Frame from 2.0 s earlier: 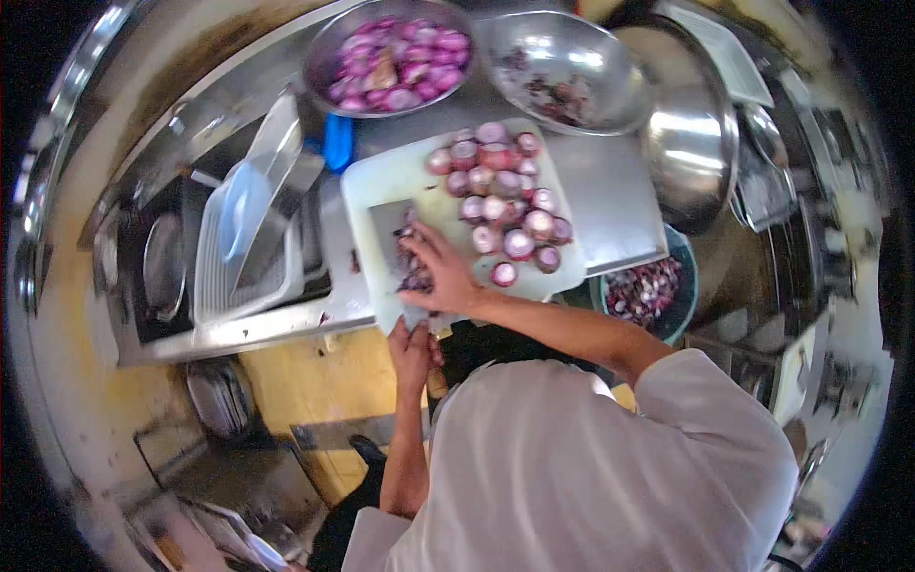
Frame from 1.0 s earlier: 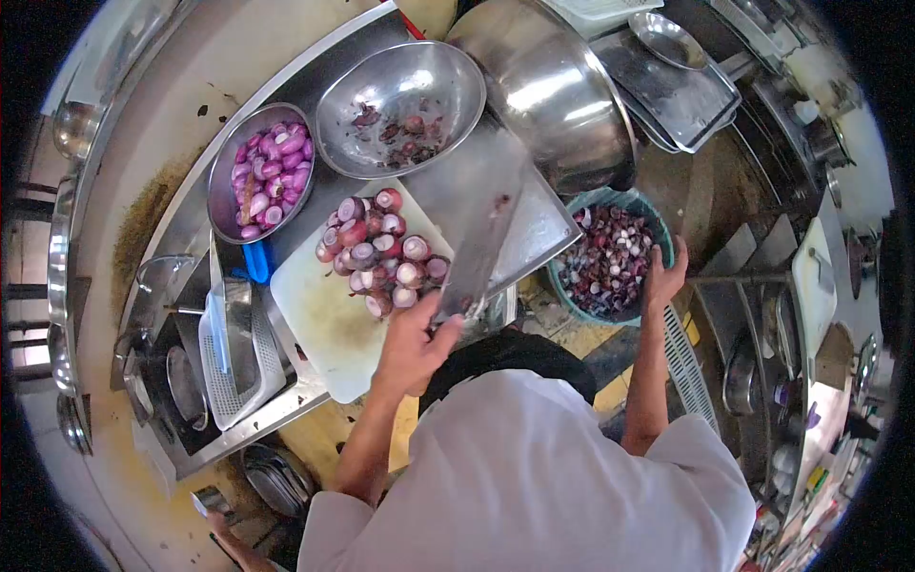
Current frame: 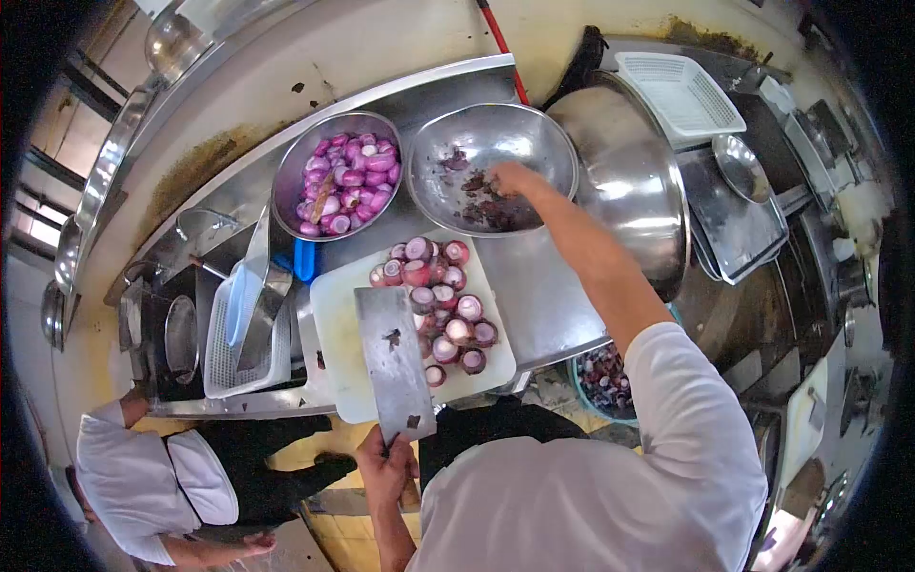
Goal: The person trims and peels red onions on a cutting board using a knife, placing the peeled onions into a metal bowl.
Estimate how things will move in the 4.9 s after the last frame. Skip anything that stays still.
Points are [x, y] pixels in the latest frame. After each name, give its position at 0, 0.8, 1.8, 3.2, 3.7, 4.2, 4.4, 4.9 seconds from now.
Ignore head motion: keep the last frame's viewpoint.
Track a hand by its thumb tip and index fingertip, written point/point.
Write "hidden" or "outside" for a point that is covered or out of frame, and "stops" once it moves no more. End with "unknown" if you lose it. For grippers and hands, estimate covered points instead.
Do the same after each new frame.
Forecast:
cleaver with wooden handle: [395, 365] [362, 323] [553, 298] [335, 302] stops
pointed knife with wooden handle: [327, 183] [327, 183] [327, 183] [326, 172] [280, 243] [354, 338] [351, 342] [364, 335]
red onion: hidden hidden hidden [388, 262] [395, 295] [382, 300] [381, 302] [386, 317]
handful of onion skins: [493, 183] [665, 338] hidden hidden hidden hidden hidden hidden
left hand: [405, 433]/[408, 436] [370, 387]/[371, 385] [551, 334]/[553, 336] [325, 186]/[320, 192] [286, 302]/[278, 283] [323, 396]/[323, 385] [324, 405]/[322, 393] [347, 390]/[341, 382]
right hand: [504, 194]/[497, 185] [661, 351]/[667, 327] [627, 350]/[635, 328] [382, 260]/[398, 251] [397, 297]/[403, 276] [378, 302]/[385, 275] [379, 308]/[382, 280] [389, 313]/[384, 303]

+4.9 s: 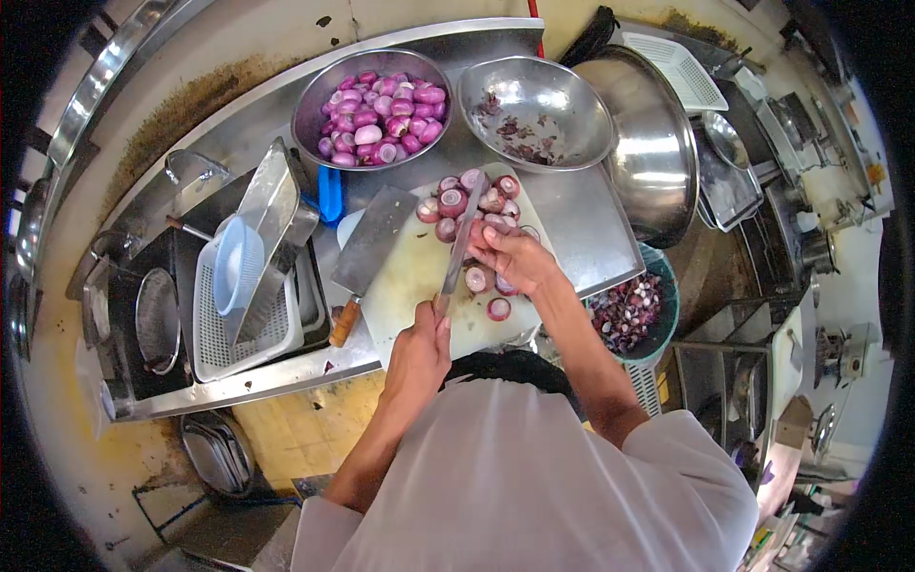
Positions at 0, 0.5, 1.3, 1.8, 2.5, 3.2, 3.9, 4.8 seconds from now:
pointed knife with wooden handle: [456, 257] [427, 255] [428, 239] [388, 239] [415, 253] [377, 251] [376, 277] [388, 269]
red onion: [480, 236] [456, 256] [462, 264] [447, 273] [444, 266] [453, 278] [428, 134] hidden
left hand: [446, 321]/[434, 314] [435, 290]/[431, 296] [421, 270]/[422, 262] [395, 263]/[399, 261] [410, 286]/[409, 266] [386, 287]/[381, 273] [375, 310]/[365, 296] [388, 304]/[381, 289]
right hand: [489, 229]/[473, 223] [461, 251]/[448, 246] [453, 272]/[448, 247] [456, 279]/[443, 256] [456, 266]/[444, 251] [458, 279]/[440, 262] [434, 107]/[419, 110] [455, 211]/[458, 190]

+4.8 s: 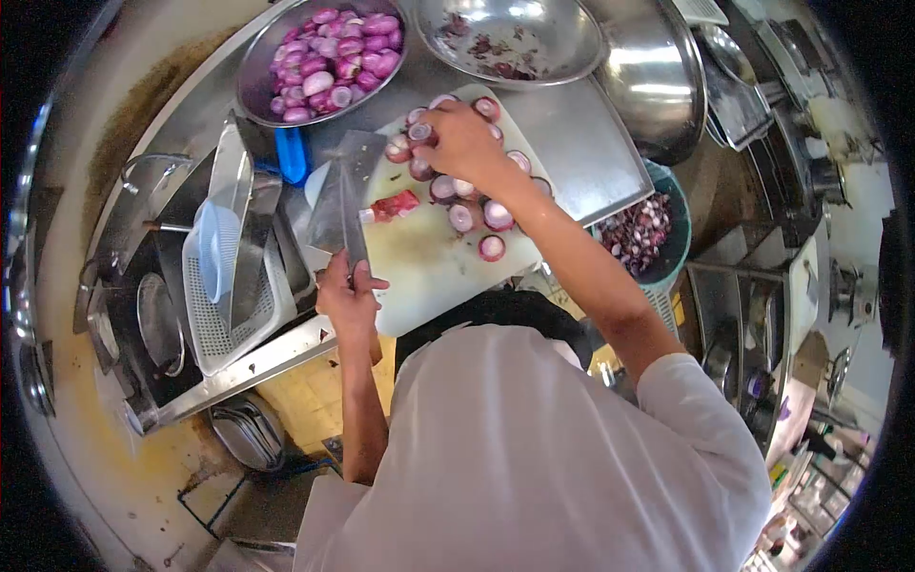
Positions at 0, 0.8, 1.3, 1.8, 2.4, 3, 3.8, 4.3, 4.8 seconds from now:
pointed knife with wooden handle: [352, 229] [382, 214] [392, 205] [342, 201] [378, 182] [332, 201] [388, 206] [347, 198] [376, 204]
red onion: [423, 133] [402, 177] [398, 196] [409, 192] [401, 205] [385, 228] [398, 224] [399, 222] [402, 213]
left hand: [363, 264]/[354, 248] [383, 271]/[376, 247] [399, 252]/[390, 241] [361, 237]/[350, 213] [390, 227]/[369, 202] [352, 234]/[352, 231] [388, 243]/[387, 221] [357, 233]/[354, 226] [375, 243]/[362, 208]
right hand: [420, 148]/[421, 123] [426, 128]/[401, 156] [425, 142]/[413, 160] [444, 145]/[431, 151] [426, 160]/[402, 176] [399, 219]/[391, 203] [406, 222]/[402, 200] [408, 227]/[400, 197] [403, 229]/[411, 193]

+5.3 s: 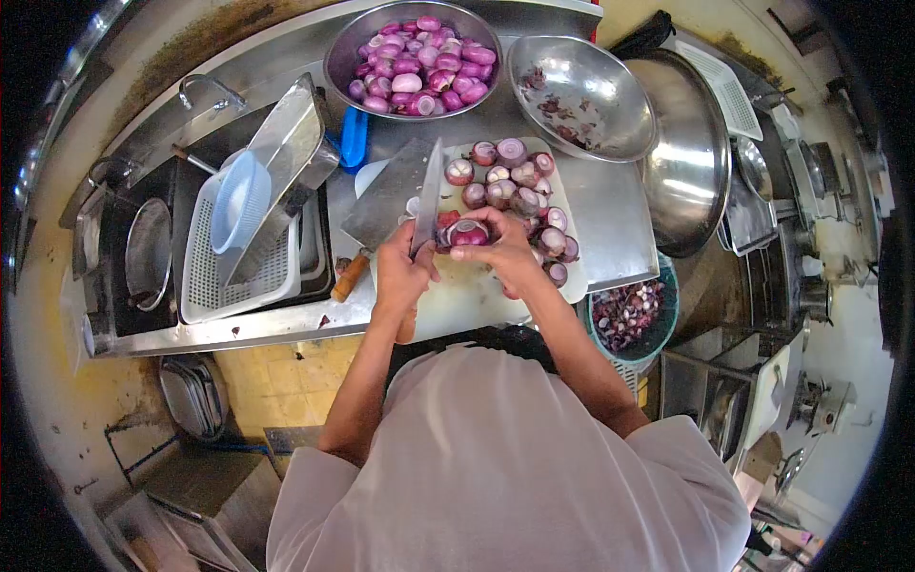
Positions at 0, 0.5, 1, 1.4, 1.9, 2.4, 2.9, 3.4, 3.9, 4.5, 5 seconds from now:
pointed knife with wooden handle: [426, 214] [410, 211] [445, 233] [425, 216] [403, 227] [386, 243] [470, 225] [484, 209] [479, 199] [470, 197] [420, 202]
red onion: [467, 236] [471, 246] [466, 245] [453, 255] [419, 64] stops
red onion: hidden hidden hidden hidden hidden [519, 194] [520, 192] [499, 202] [488, 209] [481, 217] [471, 229]
left hand: [435, 245]/[434, 226] [414, 241]/[410, 231] [431, 267]/[439, 239] [415, 258]/[420, 222] [401, 267]/[400, 233] [388, 283]/[384, 258] [457, 269]/[458, 248] [473, 258]/[468, 246] [471, 242]/[468, 232] [464, 230]/[464, 218] [433, 226]/[434, 222]
right hand: [453, 255]/[465, 222] [470, 253]/[460, 226] [480, 239]/[464, 223] [470, 253]/[450, 234] [496, 77]/[471, 71] [508, 210]/[519, 184] [549, 165]/[521, 172] [524, 169]/[492, 180] [508, 188]/[484, 199] [506, 188]/[485, 210] [475, 215]/[465, 209]

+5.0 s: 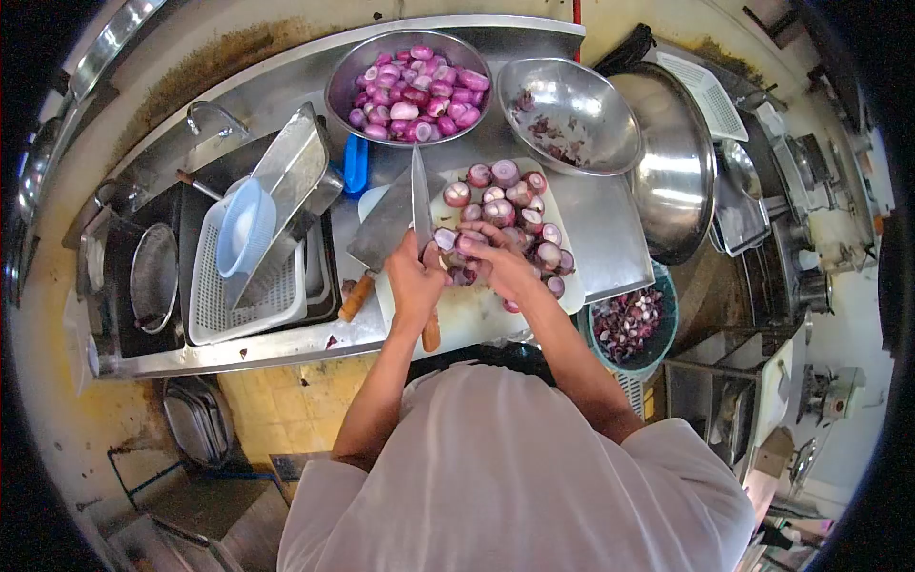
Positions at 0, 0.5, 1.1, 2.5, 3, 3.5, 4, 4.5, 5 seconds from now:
pointed knife with wooden handle: [422, 222] [447, 230] [424, 219] [439, 227] [403, 241] [381, 263] [397, 262] [467, 243] [464, 226]
red onion: [470, 246] [469, 244] [466, 256] [467, 257] [466, 214] [438, 41] hidden hidden hidden
red onion: hidden hidden hidden hidden hidden hidden [506, 189] [487, 208] [479, 221]
left hand: [434, 244]/[435, 240] [442, 262]/[441, 231] [439, 248]/[441, 236] [434, 261]/[432, 255] [411, 265]/[407, 255] [387, 293]/[386, 289] [407, 286]/[405, 278] [460, 284]/[458, 277] [465, 264]/[459, 259]
right hand: [473, 232]/[463, 227] [476, 243]/[468, 230] [477, 254]/[463, 240] [466, 262]/[455, 235] [471, 201]/[459, 204] [503, 166]/[505, 153] [514, 171]/[501, 179] [512, 178]/[488, 189] [495, 195]/[476, 205]

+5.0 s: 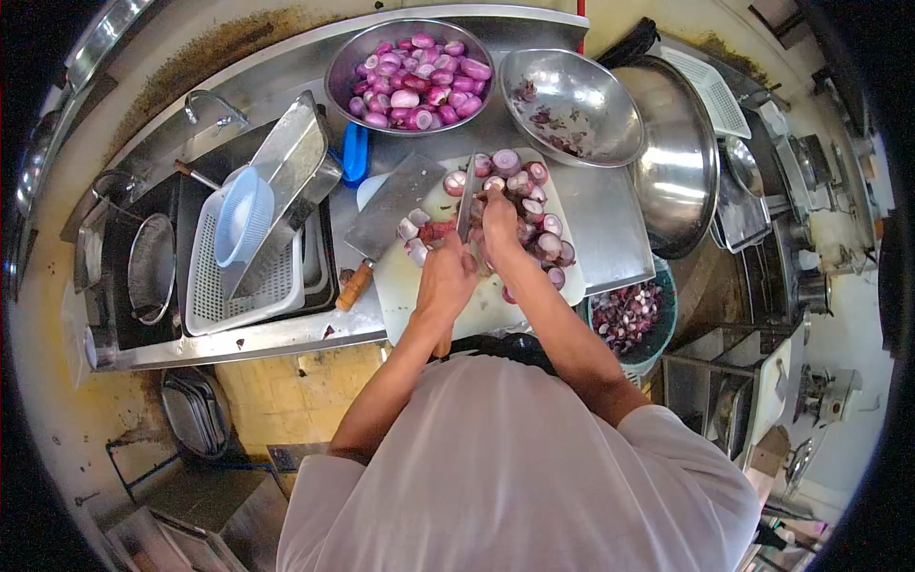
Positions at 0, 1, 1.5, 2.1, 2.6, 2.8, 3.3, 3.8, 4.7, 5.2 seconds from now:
pointed knife with wooden handle: [465, 214] [453, 202] [452, 209] [424, 202] [406, 203] [395, 202] [385, 201] [373, 204] [378, 229] [368, 249]
red onion: [479, 210] [465, 214] [465, 215] [455, 232] [461, 255] [455, 255] [458, 254] [474, 255] [467, 157] [342, 87]
left hand: [465, 253]/[459, 249] [457, 244]/[446, 220] [449, 238]/[447, 206] [433, 232]/[431, 229] [423, 226]/[425, 225] [417, 223]/[420, 220] [409, 218]/[410, 213] [394, 216]/[397, 214] [391, 254]/[386, 226] [383, 274]/[376, 252]
right hand: [496, 185]/[477, 194] [491, 188]/[469, 198] [487, 190]/[464, 200] [476, 196]/[458, 206] [467, 240]/[456, 226] [462, 238]/[451, 233] [467, 253]/[452, 230] [490, 254]/[468, 233] [488, 134]/[463, 137] [475, 144]/[479, 125]

